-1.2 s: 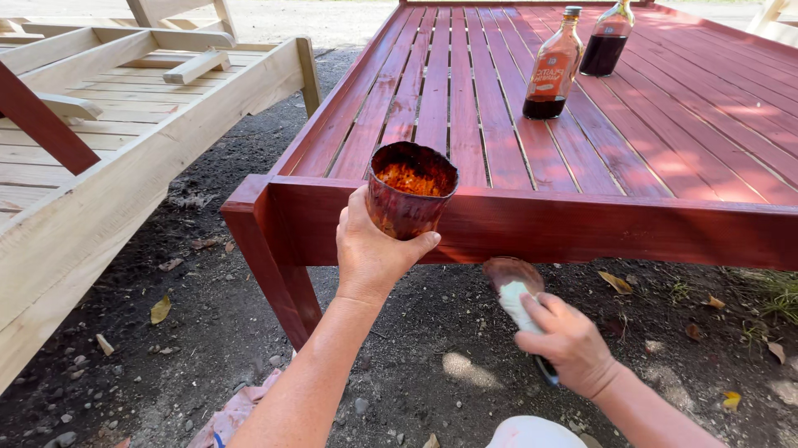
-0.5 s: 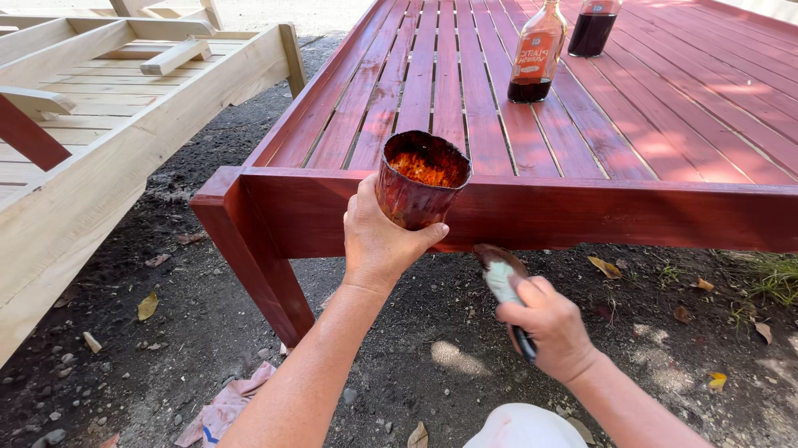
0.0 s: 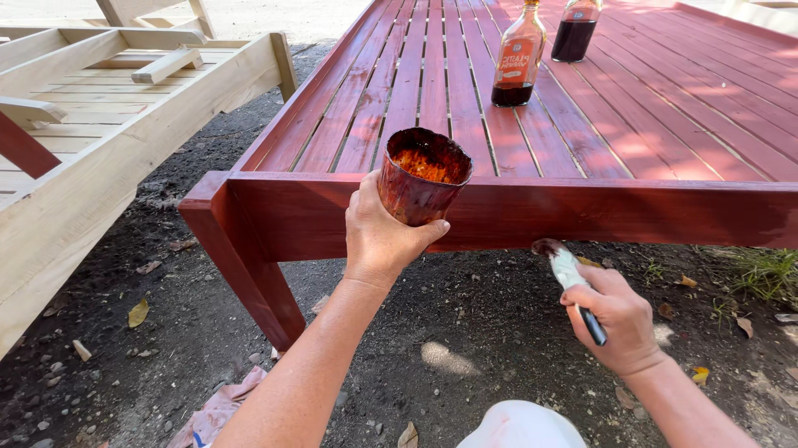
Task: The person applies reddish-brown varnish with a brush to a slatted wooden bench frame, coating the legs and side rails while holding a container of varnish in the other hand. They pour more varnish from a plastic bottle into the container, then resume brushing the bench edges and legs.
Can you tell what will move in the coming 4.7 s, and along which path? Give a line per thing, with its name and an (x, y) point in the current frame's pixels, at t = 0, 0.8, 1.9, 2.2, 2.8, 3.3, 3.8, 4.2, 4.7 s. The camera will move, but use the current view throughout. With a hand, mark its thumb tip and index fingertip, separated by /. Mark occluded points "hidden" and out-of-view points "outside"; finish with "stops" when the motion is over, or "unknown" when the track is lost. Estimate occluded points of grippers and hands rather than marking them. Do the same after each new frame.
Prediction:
varnish-stained plastic container: (423, 177) (411, 171) (435, 170) (433, 165) (459, 150) (453, 146) (437, 144) (409, 149) (411, 154)
paintbrush with white and black handle: (569, 281) (659, 266) (649, 275) (709, 288) (796, 303) (795, 301) (642, 288) (566, 284) (595, 286)
left hand: (446, 226)/(387, 174) (435, 222)/(373, 167) (458, 218)/(406, 167) (459, 215)/(404, 166) (483, 204)/(433, 147) (482, 201)/(431, 140) (465, 202)/(408, 139) (438, 208)/(373, 144) (441, 210)/(377, 147)
right hand: (568, 303)/(563, 296) (630, 272)/(636, 280) (626, 284)/(642, 286) (705, 289)/(737, 287) outside outside (656, 300)/(665, 307) (579, 294)/(588, 298) (599, 295)/(619, 288)

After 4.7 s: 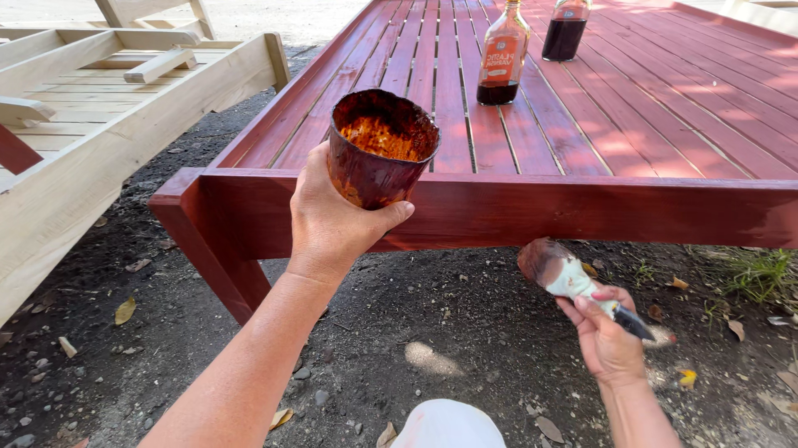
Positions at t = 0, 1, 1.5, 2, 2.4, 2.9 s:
varnish-stained plastic container: (380, 149) (399, 155) (376, 144) (319, 142) (252, 144) (249, 138)
paintbrush with white and black handle: (577, 285) (581, 290) (607, 287) (505, 276) (351, 269) (368, 264)
left hand: (411, 205)/(347, 142) (423, 211)/(366, 148) (405, 199)/(343, 138) (353, 198)/(282, 137) (289, 202)/(206, 130) (285, 197)/(208, 128)
right hand: (582, 294)/(602, 287) (597, 294)/(615, 296) (628, 292)/(645, 295) (474, 286)/(487, 288) (322, 289)/(329, 283) (376, 300)/(364, 293)

